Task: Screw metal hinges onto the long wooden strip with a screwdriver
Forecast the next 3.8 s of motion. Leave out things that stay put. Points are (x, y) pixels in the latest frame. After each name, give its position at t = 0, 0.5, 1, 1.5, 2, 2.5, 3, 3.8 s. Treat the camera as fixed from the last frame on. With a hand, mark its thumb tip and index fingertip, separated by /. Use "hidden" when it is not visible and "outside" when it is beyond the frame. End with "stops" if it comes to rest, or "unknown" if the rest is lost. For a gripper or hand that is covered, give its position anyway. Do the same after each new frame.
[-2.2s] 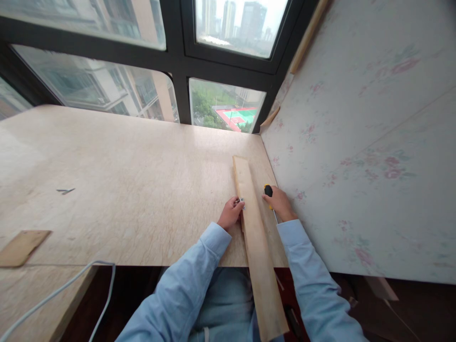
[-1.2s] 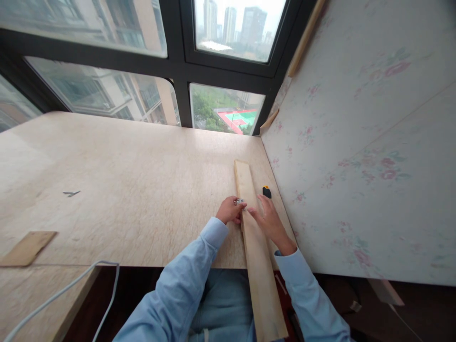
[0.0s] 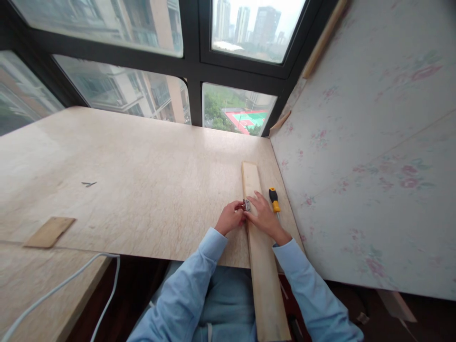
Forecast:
small flat wooden piece: (50, 232) (50, 232) (50, 232) (67, 228) (136, 200) (214, 204) (233, 206) (235, 206)
left hand: (244, 211)/(248, 205) (219, 212)/(223, 204) (90, 221)/(72, 210) (70, 236)/(50, 216) (132, 211)/(130, 190) (217, 200)/(215, 198) (235, 202)/(232, 199) (245, 204)/(238, 200)

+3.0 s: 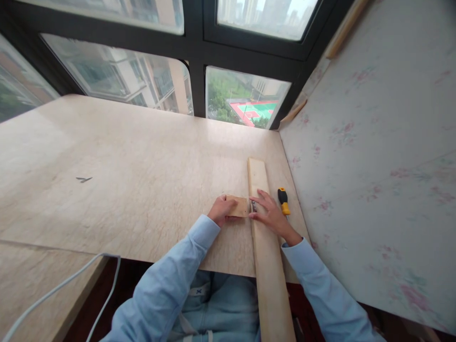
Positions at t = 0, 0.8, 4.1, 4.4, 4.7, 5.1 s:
small dark screw: (86, 180) (86, 180) (242, 192) (255, 201) (253, 201) (251, 203)
left hand: (240, 202)/(236, 199) (251, 205)/(243, 200) stops
right hand: (249, 214)/(249, 198) (249, 213)/(249, 198) (242, 191)/(244, 188) (255, 199)/(255, 200) (253, 198)/(252, 199) (252, 201)/(248, 201)

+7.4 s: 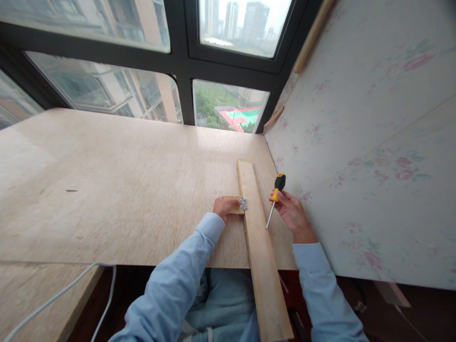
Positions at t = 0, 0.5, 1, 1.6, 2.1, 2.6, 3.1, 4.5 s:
yellow and black screwdriver: (276, 192) (277, 185) (258, 184) (255, 184) (249, 189) (250, 191) (244, 182) (245, 184)
right hand: (277, 193)/(274, 193) (268, 189)/(268, 180) (260, 189)/(260, 181) (252, 188)/(262, 182) (254, 190)/(259, 171) (249, 192)/(259, 169) (249, 187)/(253, 174) (246, 185)/(258, 176)

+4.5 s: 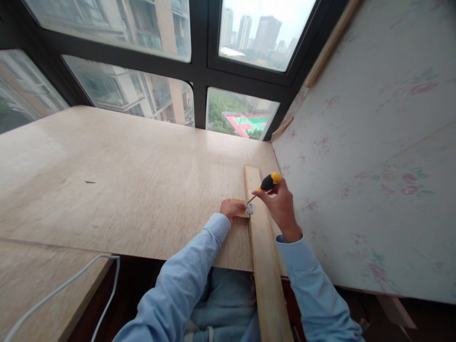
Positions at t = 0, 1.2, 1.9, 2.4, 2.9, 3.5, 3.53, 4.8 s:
right hand: (255, 189)/(266, 182) (256, 185)/(266, 180) (258, 187)/(268, 176) (254, 184)/(272, 177) (256, 185)/(274, 179) (257, 185)/(274, 179) (257, 185)/(275, 177) (262, 189)/(269, 172)

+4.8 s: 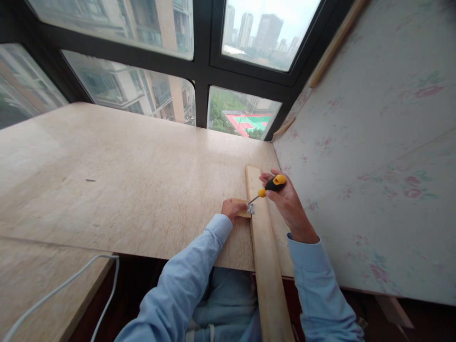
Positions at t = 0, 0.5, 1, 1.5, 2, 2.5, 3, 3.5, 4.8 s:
right hand: (265, 189)/(272, 173) (265, 184)/(275, 173) (262, 183)/(278, 173) (262, 186)/(278, 180) (265, 187)/(275, 180) (268, 191)/(273, 175) (268, 192)/(278, 174) (267, 189)/(280, 172) (267, 192)/(275, 174)

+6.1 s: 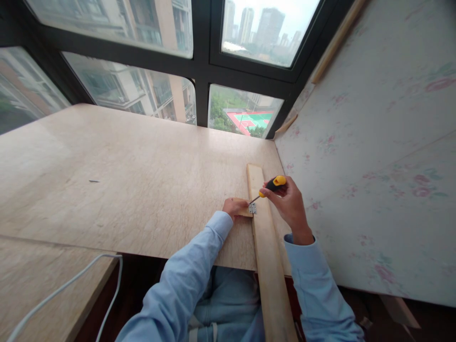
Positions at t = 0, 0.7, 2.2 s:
yellow and black screwdriver: (271, 187) (272, 186) (291, 187)
right hand: (263, 188)/(273, 182) (262, 185)/(278, 182) (280, 180)/(290, 174)

